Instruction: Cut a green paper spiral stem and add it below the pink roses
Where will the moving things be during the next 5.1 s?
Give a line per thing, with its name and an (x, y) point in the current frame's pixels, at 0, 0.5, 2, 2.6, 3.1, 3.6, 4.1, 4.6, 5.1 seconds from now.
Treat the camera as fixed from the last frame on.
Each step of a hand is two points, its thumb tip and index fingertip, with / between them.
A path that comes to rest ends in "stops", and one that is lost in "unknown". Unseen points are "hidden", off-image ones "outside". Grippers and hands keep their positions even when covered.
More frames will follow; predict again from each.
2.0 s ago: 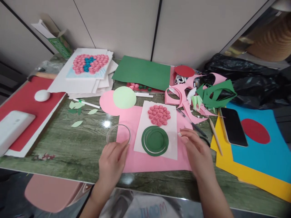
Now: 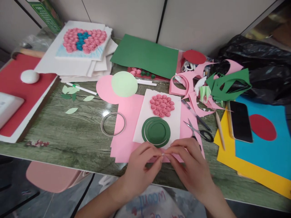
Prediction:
small white piece of tape: (163, 155) hidden (159, 132) stops
left hand: (160, 159)/(164, 159) (162, 166)/(169, 157) (152, 146)/(157, 137) (155, 147)/(159, 135) (157, 145)/(159, 134) (157, 145)/(159, 133) (154, 144)/(159, 134) stops

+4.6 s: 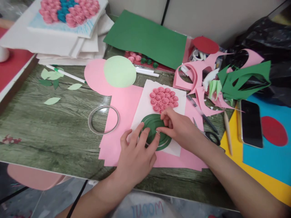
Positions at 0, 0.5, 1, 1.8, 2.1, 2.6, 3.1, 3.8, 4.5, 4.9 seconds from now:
dark green paper spiral: (155, 130) (155, 130) (155, 130) (155, 133) (155, 134) (156, 134) (159, 139) (163, 145) stops
left hand: (151, 147)/(158, 135) (151, 148)/(156, 134) (152, 148)/(157, 137) (150, 116)/(150, 113) (149, 116)/(150, 118) (152, 118)/(152, 120) (162, 128)/(162, 127) (186, 134)/(180, 138) (184, 133)/(177, 136) (186, 131)/(177, 134)
right hand: (161, 128)/(164, 123) (161, 129)/(165, 124) (160, 129)/(164, 123) (174, 126)/(176, 128) (175, 130)/(175, 132) (174, 130)/(174, 132) (181, 130)/(178, 131) (202, 136)/(191, 139) (187, 138)/(186, 137) (187, 136)/(186, 133)

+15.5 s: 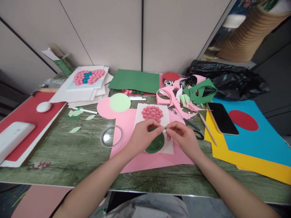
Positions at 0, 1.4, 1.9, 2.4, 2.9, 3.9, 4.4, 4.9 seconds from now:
left hand: (163, 128)/(161, 131) (164, 128)/(161, 132) (163, 129)/(162, 132) (164, 130)/(163, 132) (164, 133)/(165, 130) (160, 135)/(166, 132) (161, 136)/(166, 133) (162, 137)/(166, 133)

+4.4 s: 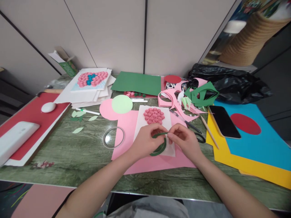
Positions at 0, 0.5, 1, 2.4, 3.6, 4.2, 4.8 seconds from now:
left hand: (163, 138)/(168, 135) (164, 139)/(168, 135) (165, 136)/(167, 130) (168, 144)/(173, 142) (167, 135)/(166, 141) (167, 136)/(169, 136) (168, 133)/(167, 135)
right hand: (167, 134)/(171, 136) (167, 134)/(169, 133) (170, 131)/(171, 132) (163, 139)/(175, 137) (168, 137)/(165, 135) (170, 136)/(166, 135) (170, 135)/(168, 132)

